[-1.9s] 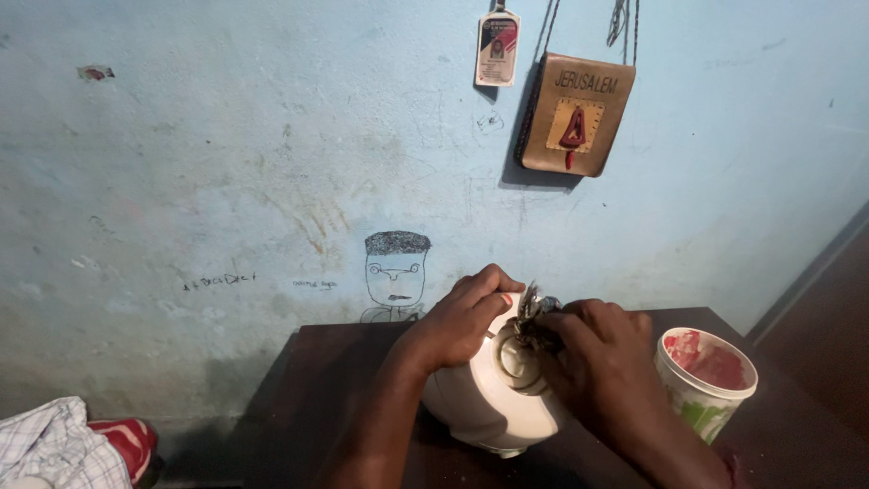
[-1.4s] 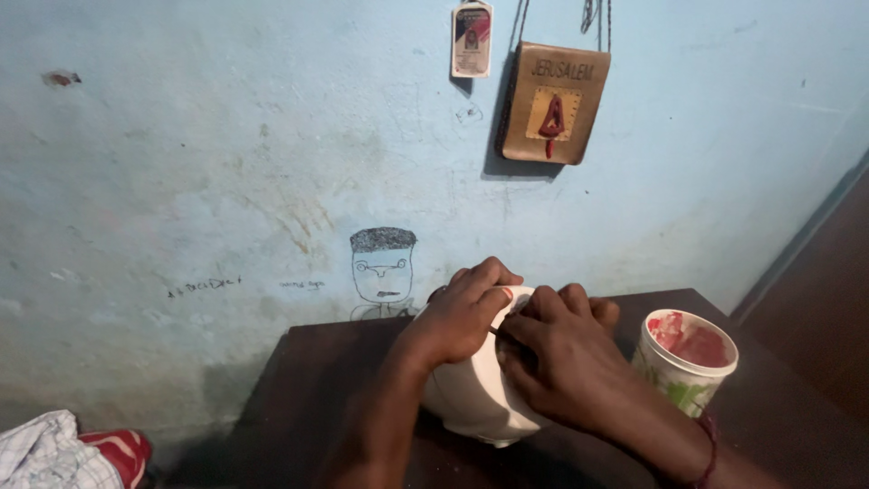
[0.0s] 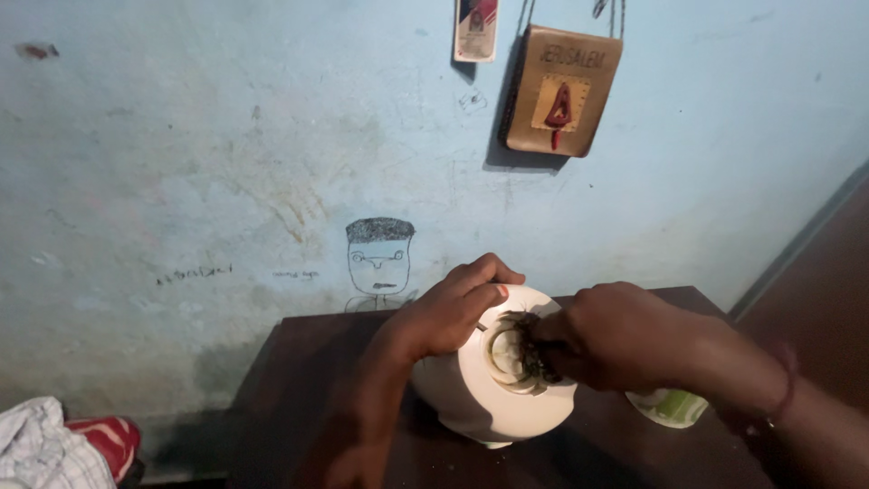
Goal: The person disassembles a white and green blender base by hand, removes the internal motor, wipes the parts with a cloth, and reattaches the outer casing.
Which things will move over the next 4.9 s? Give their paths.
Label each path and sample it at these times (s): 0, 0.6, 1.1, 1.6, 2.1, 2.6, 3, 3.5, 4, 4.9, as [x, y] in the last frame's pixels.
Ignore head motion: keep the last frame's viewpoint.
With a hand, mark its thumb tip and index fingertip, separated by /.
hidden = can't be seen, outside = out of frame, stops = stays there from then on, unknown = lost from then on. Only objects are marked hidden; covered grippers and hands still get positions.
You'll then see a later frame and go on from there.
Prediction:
white and green blender base: [500, 367] [498, 368] [497, 370] [489, 366] [489, 365] [491, 366] [490, 366] [491, 366] [483, 358] [482, 362]
small dark patterned cloth: [530, 348] [534, 347] [532, 383] [516, 372] [522, 356] [528, 366] [524, 370] [508, 376] [512, 353] [499, 324]
left hand: [499, 288]/[512, 286] [502, 288]/[514, 287] [504, 289]/[512, 286] [494, 283]/[503, 279] [493, 283]/[503, 276] [492, 284]/[503, 278] [491, 282]/[503, 282] [493, 283]/[506, 282] [487, 271]/[501, 276] [484, 275]/[494, 276]
right hand: [554, 365]/[542, 352] [563, 362]/[589, 363] [549, 400]/[542, 403] [522, 380]/[525, 375] [543, 361]/[524, 341] [548, 367]/[510, 358] [539, 377]/[524, 368] [536, 389]/[502, 375] [511, 358]/[508, 354] [510, 311]/[523, 313]

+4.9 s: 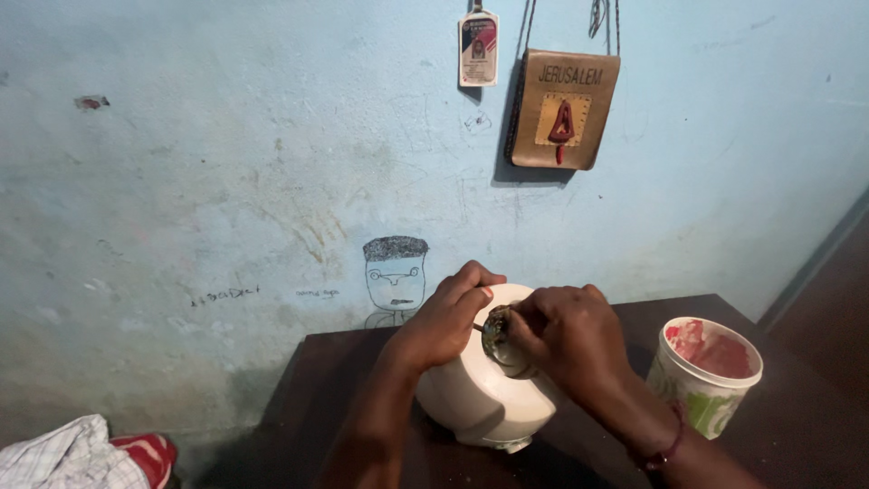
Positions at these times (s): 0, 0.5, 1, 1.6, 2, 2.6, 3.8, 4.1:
small dark patterned cloth: [500, 334] [521, 332] [620, 303] [584, 322] [583, 322] [508, 302] [510, 338] [475, 343]
left hand: [484, 287]/[495, 289] [481, 289]/[492, 291] [474, 290]/[488, 295] [488, 305]/[503, 301] [483, 297]/[502, 299] [479, 270]/[507, 295] [435, 260]/[523, 282] [440, 257]/[527, 282]
right hand: [510, 322]/[523, 323] [548, 347]/[562, 341] [652, 290]/[662, 288] [599, 312]/[583, 299] [597, 310]/[607, 283] [516, 325]/[504, 312] [493, 404]/[469, 387] [487, 360]/[476, 349]

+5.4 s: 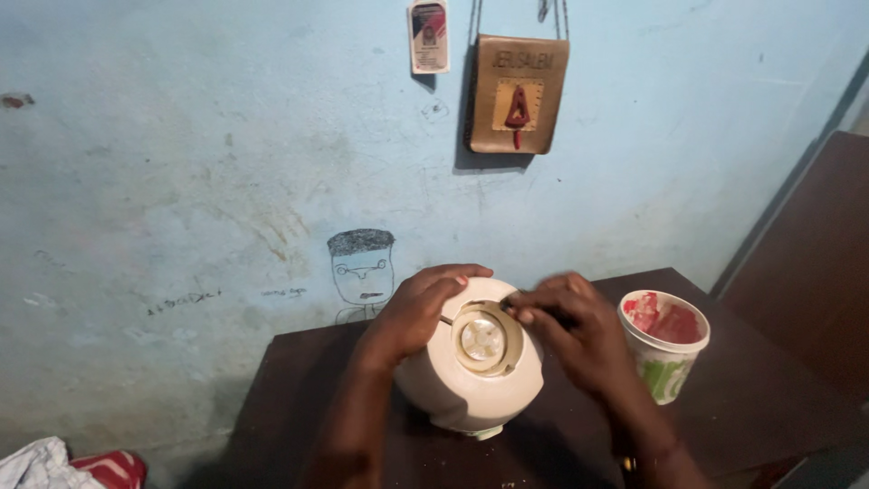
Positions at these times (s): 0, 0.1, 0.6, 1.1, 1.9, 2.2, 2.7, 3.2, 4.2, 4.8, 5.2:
white and green blender base: [472, 357] [474, 358] [480, 358] [474, 356] [475, 354] [470, 357] [457, 352] [454, 337] [425, 341] stops
small dark patterned cloth: [513, 306] [498, 291] [523, 308] [548, 325] [542, 282] [487, 275] [450, 341] [472, 340] [441, 375] [432, 351] [443, 417]
left hand: [462, 279]/[489, 281] [462, 268]/[494, 281] [479, 261]/[482, 270] [460, 249]/[493, 275] [434, 240]/[479, 245] [445, 241]/[485, 248] [437, 237]/[484, 258] [441, 257]/[449, 253] [390, 278]/[397, 263] [390, 268]/[381, 249] [428, 297]/[421, 291]
right hand: [522, 316]/[516, 302] [507, 295]/[503, 285] [484, 288]/[483, 280] [563, 334]/[560, 319] [541, 275]/[533, 261] [490, 277]/[486, 260] [466, 358]/[449, 336] [494, 360]/[473, 337] [454, 379]/[450, 371] [452, 367]/[432, 342] [468, 424]/[440, 401]

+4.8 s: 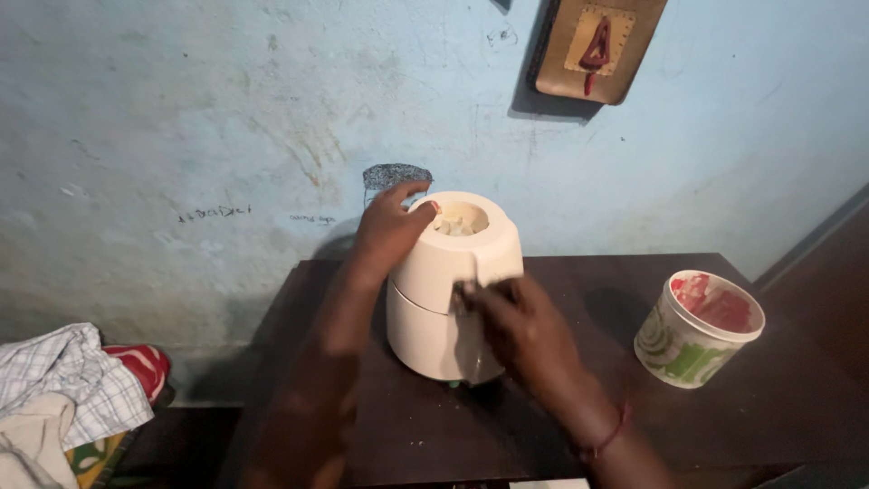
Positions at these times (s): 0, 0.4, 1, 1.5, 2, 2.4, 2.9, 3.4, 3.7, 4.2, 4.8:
white and green blender base: [454, 288] [462, 285] [470, 286] [466, 300] [467, 298] [467, 297] [477, 297] [471, 292] [473, 299] [474, 294] [471, 289]
small dark patterned cloth: [467, 297] [467, 365] [472, 389] [518, 287] [507, 319] [498, 304] [528, 251] [525, 269] [487, 259] [483, 281] [481, 350]
left hand: [433, 205]/[425, 183] [472, 240]/[465, 233] [466, 240]/[462, 233] [463, 248]/[459, 244] [464, 247]/[457, 243] [463, 247]/[457, 245] [463, 248]/[470, 239] [450, 255]/[461, 238] [461, 286]/[457, 237] [468, 279]/[462, 236] [472, 372]/[474, 342]
right hand: [486, 317]/[469, 289] [491, 376]/[466, 349] [490, 399]/[468, 382] [533, 280]/[522, 260] [521, 313]/[508, 302] [505, 316]/[511, 301] [546, 257]/[539, 235] [543, 271]/[533, 255] [510, 265]/[487, 251] [495, 306]/[487, 278] [498, 359]/[486, 336]

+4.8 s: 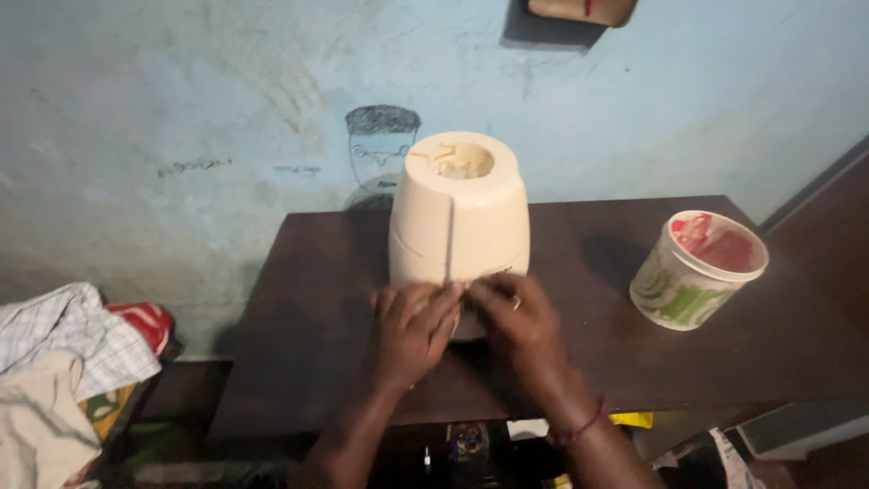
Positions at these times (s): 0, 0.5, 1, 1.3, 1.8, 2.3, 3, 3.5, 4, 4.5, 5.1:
small dark patterned cloth: [468, 296] [452, 306] [471, 258] [448, 326] [490, 335] [521, 326] [527, 303] [523, 307] [518, 281] [516, 215] [493, 234]
left hand: [460, 318]/[460, 288] [438, 322]/[442, 309] [457, 280]/[456, 259] [445, 336]/[446, 329] [473, 347]/[478, 335] [502, 348]/[511, 328] [528, 348]/[523, 332] [530, 359]/[524, 314] [509, 338]/[514, 288] [485, 251]/[503, 225] [471, 251]/[473, 237]
right hand: [485, 304]/[473, 281] [466, 328]/[451, 304] [486, 257]/[479, 235] [464, 337]/[467, 329] [503, 335]/[510, 324] [530, 317]/[535, 314] [536, 286]/[539, 280] [533, 294]/[531, 287] [532, 279]/[535, 266] [527, 212]/[525, 195] [508, 241]/[501, 228]

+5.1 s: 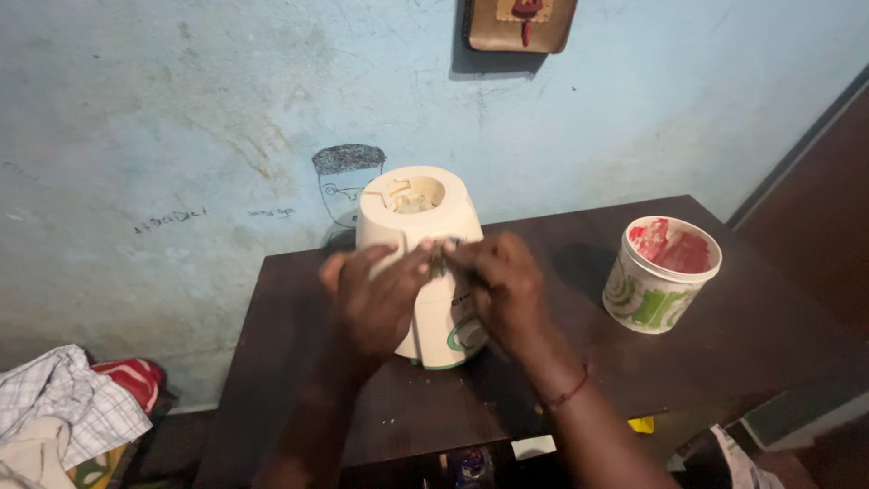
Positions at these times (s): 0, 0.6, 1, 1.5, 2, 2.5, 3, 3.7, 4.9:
small dark patterned cloth: [440, 259] [445, 247] [442, 320] [436, 287] [440, 241] [436, 288] [429, 307] [412, 341] [574, 301]
left hand: [422, 278]/[421, 265] [424, 276]/[429, 246] [428, 351]/[431, 323] [430, 307]/[418, 281] [406, 264]/[415, 241] [409, 301]/[410, 283] [414, 334]/[412, 327] [405, 368]/[408, 353] [451, 378]/[443, 366]
right hand: [457, 264]/[447, 253] [461, 240]/[450, 227] [462, 322]/[452, 320] [453, 283]/[438, 266] [465, 242]/[449, 228] [464, 286]/[456, 281] [462, 320]/[449, 301] [433, 360]/[420, 342] [611, 278]/[608, 269]

